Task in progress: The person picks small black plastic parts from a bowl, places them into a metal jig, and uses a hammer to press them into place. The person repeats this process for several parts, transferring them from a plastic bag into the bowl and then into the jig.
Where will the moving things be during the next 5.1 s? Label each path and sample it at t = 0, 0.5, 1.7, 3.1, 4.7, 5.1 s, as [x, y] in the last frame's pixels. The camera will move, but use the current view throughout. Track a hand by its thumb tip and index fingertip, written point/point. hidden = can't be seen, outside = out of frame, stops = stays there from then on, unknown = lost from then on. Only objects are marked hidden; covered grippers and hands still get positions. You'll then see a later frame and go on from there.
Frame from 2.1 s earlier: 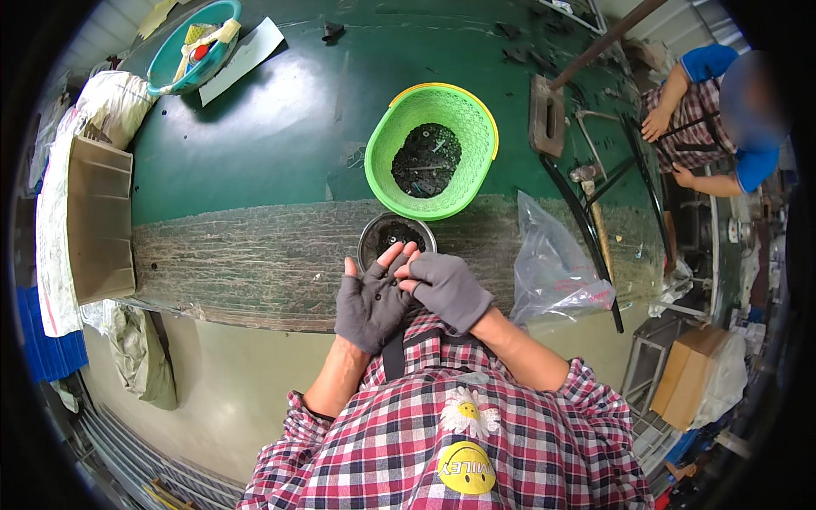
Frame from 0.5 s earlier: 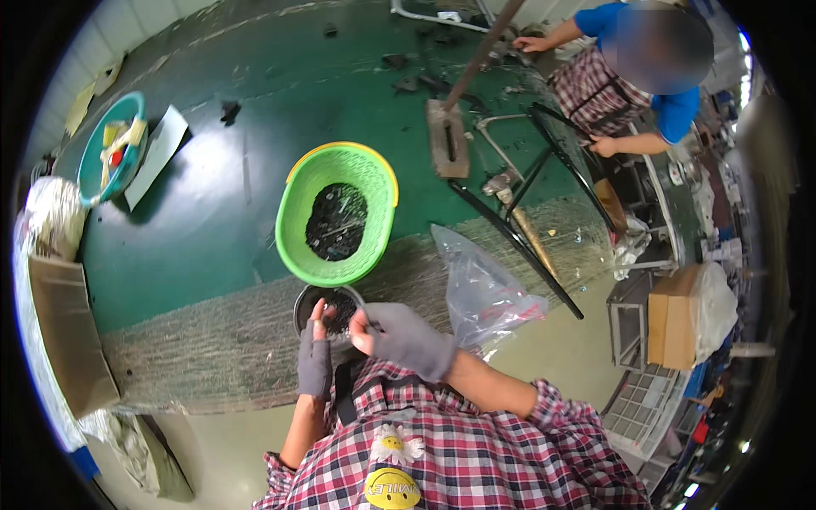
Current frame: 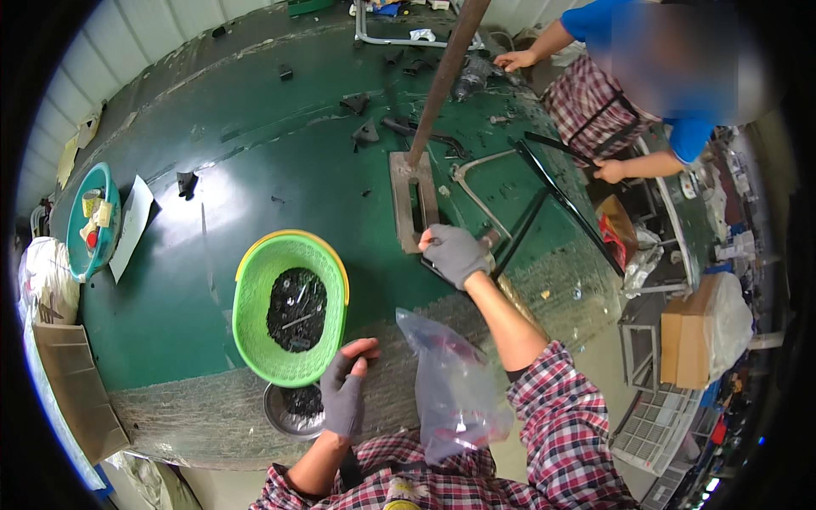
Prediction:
wooden-handled hammer: [506, 283] [506, 283] [506, 283] [497, 285] [461, 287] [462, 284]
few small black washers: [352, 339] [411, 250] [417, 244] stops
left hand: [365, 363]/[370, 344] [394, 279]/[397, 269] [391, 270]/[404, 267] [379, 311]/[385, 304] [407, 267]/[422, 265] [409, 267]/[423, 265]
right hand: [424, 244]/[426, 243] [434, 243]/[429, 245] [430, 250]/[423, 231] [504, 306]/[515, 291] [445, 287]/[459, 283] [450, 285]/[459, 283]

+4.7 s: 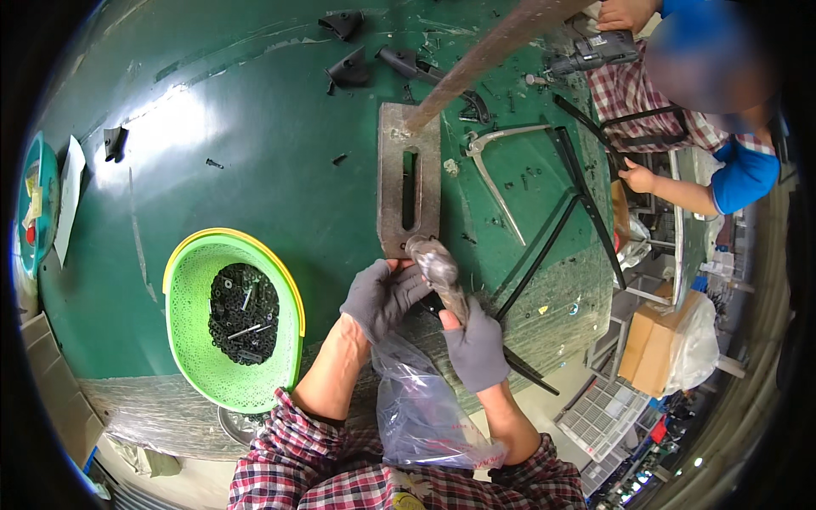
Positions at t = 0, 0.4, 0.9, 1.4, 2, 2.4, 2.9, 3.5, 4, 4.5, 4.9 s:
wooden-handled hammer: [458, 307] [459, 303] [478, 304] [459, 306] [544, 310] [546, 303] stops
clear plastic bag: [423, 411] [423, 411] [423, 411] [423, 411] [423, 411] [423, 411] [423, 411] [423, 411] [423, 411] [433, 387] [429, 436]
few small black washers: [405, 246] [405, 246] [405, 246] [405, 246] [405, 246] [405, 246] [404, 252] [400, 267] hidden hidden hidden
left hand: [393, 262]/[412, 260] [395, 262]/[413, 260] [396, 263]/[419, 259] [398, 271]/[418, 259] [392, 266]/[415, 261] [365, 230]/[413, 251] [378, 240]/[404, 248] [366, 239]/[403, 254] [380, 268]/[388, 282] [264, 454]/[272, 456] [283, 436]/[257, 409]
right hand: [440, 312]/[456, 301] [447, 310]/[457, 300] [456, 302]/[467, 297] [446, 312]/[463, 302] [533, 310]/[545, 309] [462, 266]/[457, 246] [413, 264]/[403, 247] [450, 291]/[440, 280] [495, 342]/[487, 336] [477, 422]/[473, 421] [467, 462]/[462, 459]

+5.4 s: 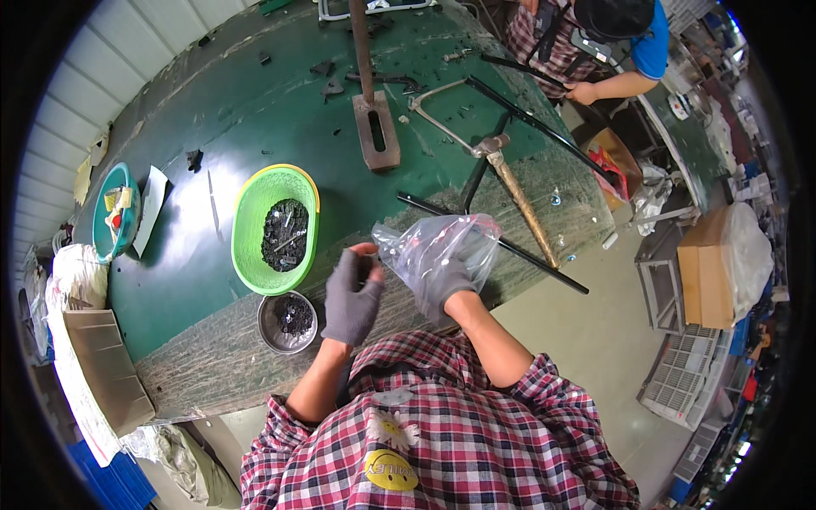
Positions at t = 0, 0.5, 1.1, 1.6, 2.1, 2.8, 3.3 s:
clear plastic bag: [437, 255] [448, 281] [463, 274] [399, 280] [418, 271] stops
handful of small dark nuts: hidden hidden [430, 242] [390, 291] [344, 315] [285, 344] [285, 341]
left hand: [387, 276]/[375, 246] [452, 326]/[451, 299] [524, 359]/[531, 348] [357, 286]/[366, 269] [287, 340]/[323, 316] [258, 335]/[278, 313] [259, 336]/[284, 320]
right hand: [418, 265]/[420, 247] [423, 267]/[428, 262] [446, 229]/[439, 238] [400, 275]/[393, 278] [323, 333]/[316, 347] [285, 335]/[276, 326] [295, 323]/[288, 319]

